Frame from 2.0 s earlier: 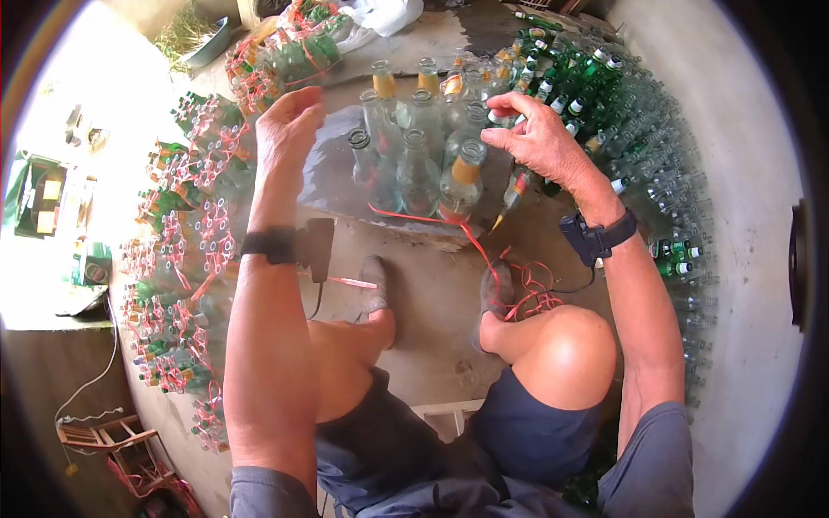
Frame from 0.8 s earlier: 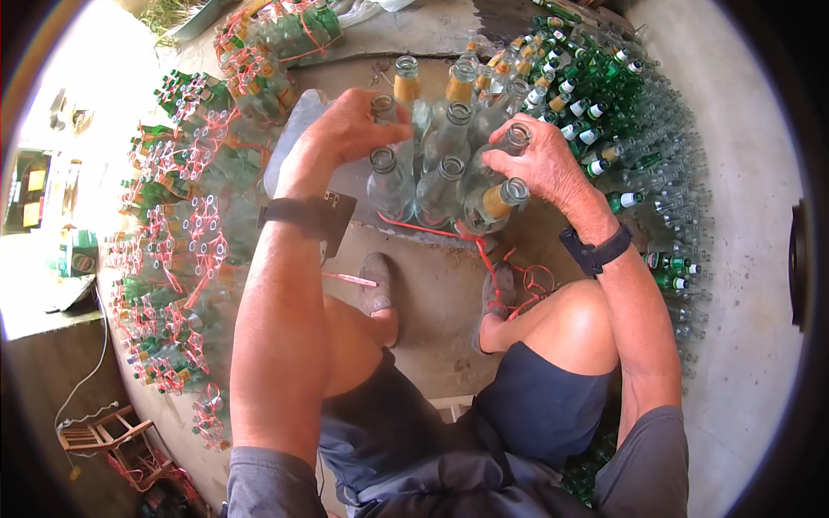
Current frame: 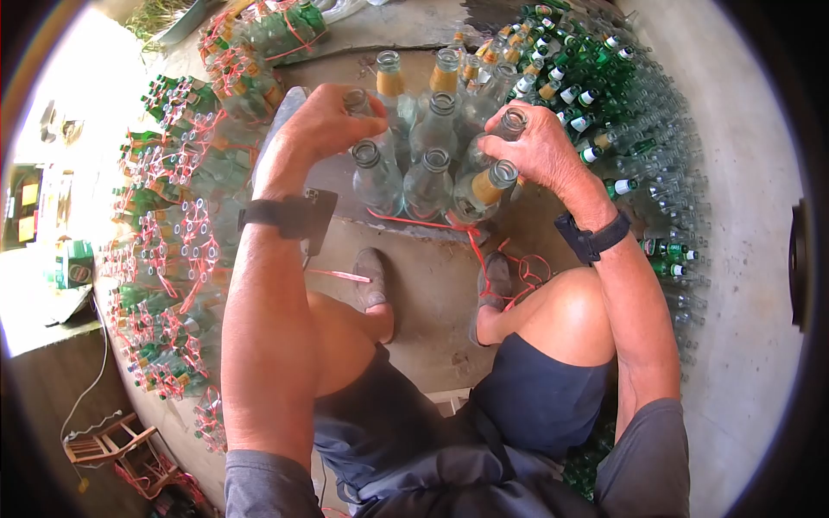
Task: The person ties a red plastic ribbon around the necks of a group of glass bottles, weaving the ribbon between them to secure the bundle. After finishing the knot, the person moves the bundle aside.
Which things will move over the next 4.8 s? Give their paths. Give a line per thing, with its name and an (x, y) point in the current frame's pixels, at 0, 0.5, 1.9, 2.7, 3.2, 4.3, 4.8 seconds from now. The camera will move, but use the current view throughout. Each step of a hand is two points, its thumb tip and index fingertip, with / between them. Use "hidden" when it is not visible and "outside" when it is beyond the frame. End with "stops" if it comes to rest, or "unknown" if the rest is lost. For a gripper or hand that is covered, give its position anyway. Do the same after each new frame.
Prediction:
clear glass bottle: (488, 148) (491, 147) (503, 145) hidden hidden (505, 153) (505, 153)
clear glass bottle: (435, 128) (435, 128) (435, 128) (427, 135) (419, 134) (413, 135) (413, 135)
left hand: (378, 127)/(375, 118) (376, 127)/(372, 116) (375, 126)/(368, 117) (379, 129)/(370, 122) (375, 130)/(360, 125) (373, 104)/(359, 89) (391, 87)/(371, 75)
right hand: (483, 143)/(494, 133) (486, 142)/(497, 133) (497, 149)/(508, 132) (426, 117)/(449, 99) (413, 110)/(434, 101) (478, 74)/(498, 82) (636, 184)/(644, 176)

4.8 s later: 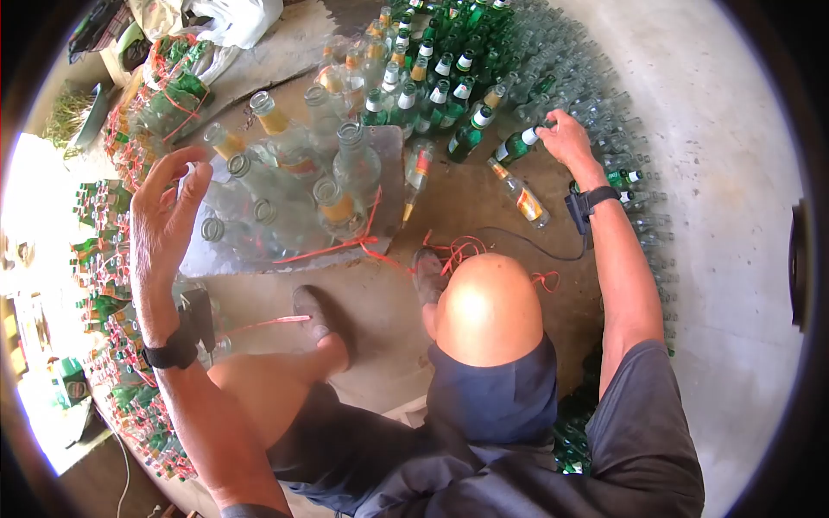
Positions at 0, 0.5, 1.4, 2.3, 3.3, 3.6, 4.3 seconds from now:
green bottle with white label: (518, 145) (515, 145) (540, 153) (214, 148) (250, 178) (258, 172) (261, 189)
left hand: (204, 166)/(199, 155) (225, 184)/(222, 160) (241, 176)/(232, 146) (245, 176)/(237, 153) (252, 172)/(246, 150) stops
right hand: (538, 129)/(546, 117) (531, 136)/(538, 119) (573, 131)/(583, 128) (287, 14)/(309, 8) (272, 80)/(297, 72) (279, 79)/(300, 69) (263, 141)/(283, 112)

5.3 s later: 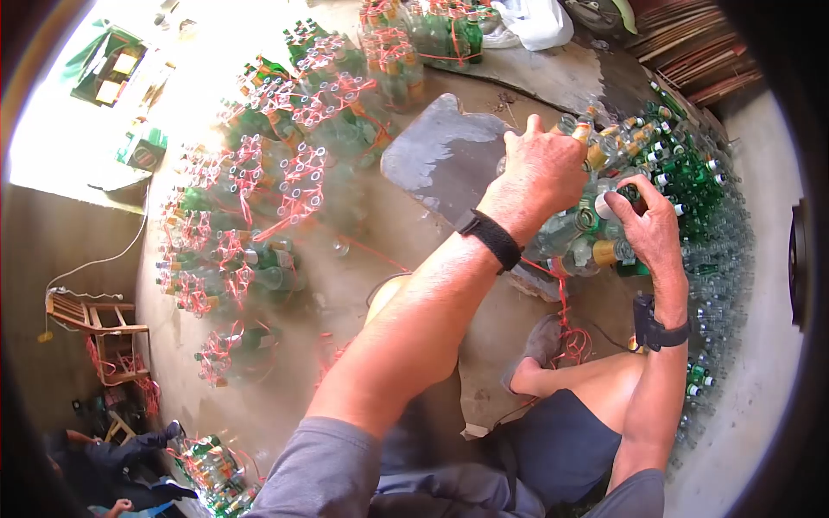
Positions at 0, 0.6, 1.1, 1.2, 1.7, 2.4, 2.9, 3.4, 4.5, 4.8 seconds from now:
red plastic ribbon: (562, 280) (562, 280) (562, 280) (562, 280) (562, 280) (562, 280) (562, 280) (562, 280) (594, 287) (598, 279)
left hand: (577, 175)/(572, 157) (575, 178)/(571, 160) (576, 178)/(572, 156) (575, 178)/(570, 157) (576, 178)/(569, 156) (577, 176)/(570, 158) (578, 172)/(579, 142) (582, 145)/(589, 121) (605, 257)/(611, 241) (592, 275)/(607, 234)
right hand: (610, 196)/(622, 192) (598, 202)/(611, 193) (608, 189)/(612, 191) (606, 190)/(611, 191) (607, 187)/(616, 184) (614, 190)/(620, 192) (658, 187)/(656, 187) (585, 315)/(587, 295) (621, 304)/(615, 312) (631, 296)/(632, 300)

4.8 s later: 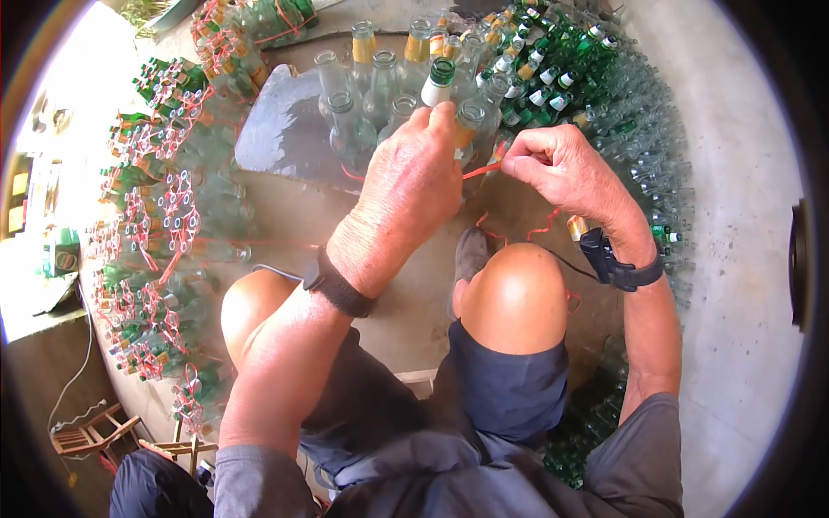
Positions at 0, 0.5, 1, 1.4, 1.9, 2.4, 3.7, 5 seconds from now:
red plastic ribbon: (482, 170) (480, 151) (478, 132) (475, 121) (481, 111) (492, 139) (490, 169) (494, 116)
left hand: (446, 162)/(444, 112) (473, 155)/(448, 113) (471, 143)/(452, 121) (473, 144)/(453, 121) (474, 146)/(453, 120) (468, 146)/(452, 118) (480, 165)/(483, 147) (418, 132)/(449, 136)
right hand: (508, 166)/(515, 171) (491, 138)/(500, 139) (477, 108)/(493, 108) (471, 94)/(485, 94) (478, 90)/(489, 97) (495, 123)/(495, 125) (497, 184)/(517, 180) (608, 38)/(613, 53)

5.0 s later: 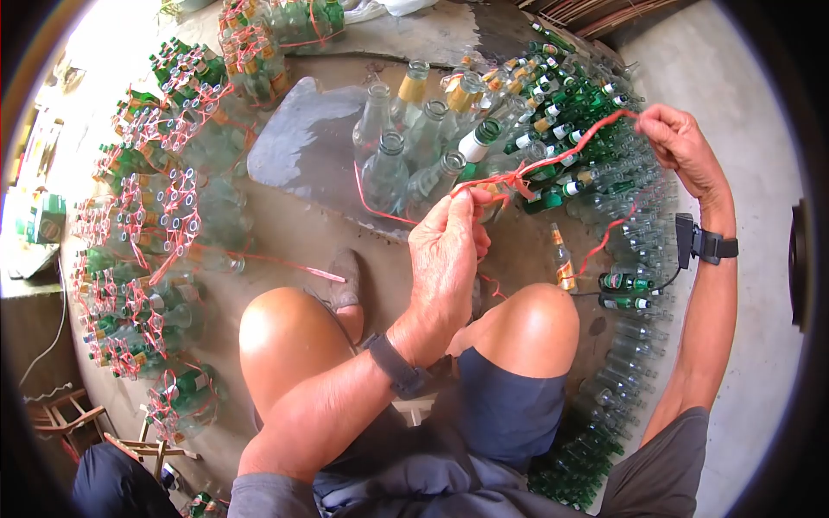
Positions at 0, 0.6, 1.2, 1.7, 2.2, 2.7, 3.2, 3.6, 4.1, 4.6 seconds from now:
red plastic ribbon: (521, 176) (376, 171) (371, 174) (382, 166) (380, 165) (379, 164) (377, 162) (377, 161) (398, 170) (409, 173)
left hand: (462, 190)/(489, 198) (424, 185)/(463, 191) (414, 176)/(458, 190) (413, 176)/(454, 190) (412, 179)/(449, 193) (413, 178)/(447, 192) (420, 173)/(446, 191) (431, 169)/(449, 189) (451, 187)/(458, 189) (494, 214)/(479, 178)
right hand: (641, 125)/(640, 138) (457, 12)/(453, 19) (394, 51)/(404, 46) (435, 63)/(455, 68) (474, 56)/(488, 76) (481, 80)/(485, 90) (492, 94)/(492, 110) (509, 104)/(501, 116) (534, 128)/(521, 118) (537, 175)/(522, 127)

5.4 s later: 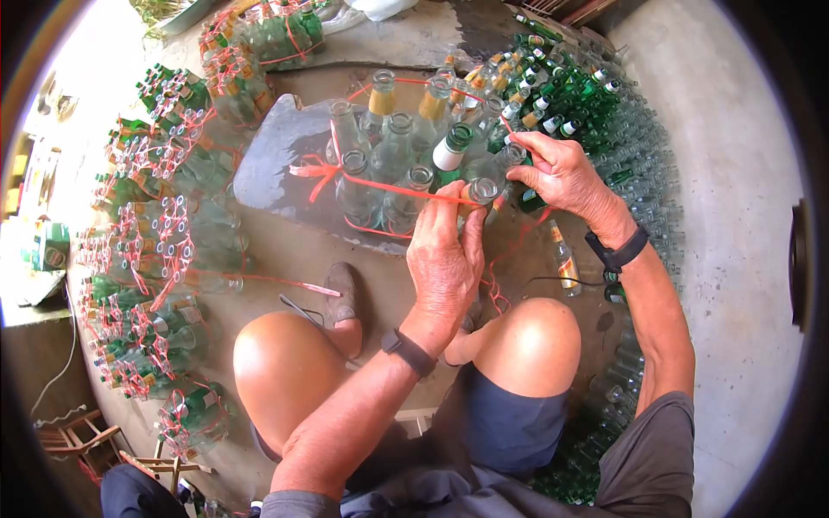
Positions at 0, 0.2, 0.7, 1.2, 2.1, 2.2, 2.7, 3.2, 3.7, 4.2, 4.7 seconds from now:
right hand: (512, 175)/(511, 137) (513, 176)/(513, 138) (510, 176)/(515, 160) (513, 174)/(527, 180) (515, 214)/(521, 214) (511, 219)/(516, 219) (499, 231)/(504, 230) (482, 233)/(486, 232) (470, 213)/(475, 207) (465, 188)/(468, 178) (473, 177)/(476, 165)

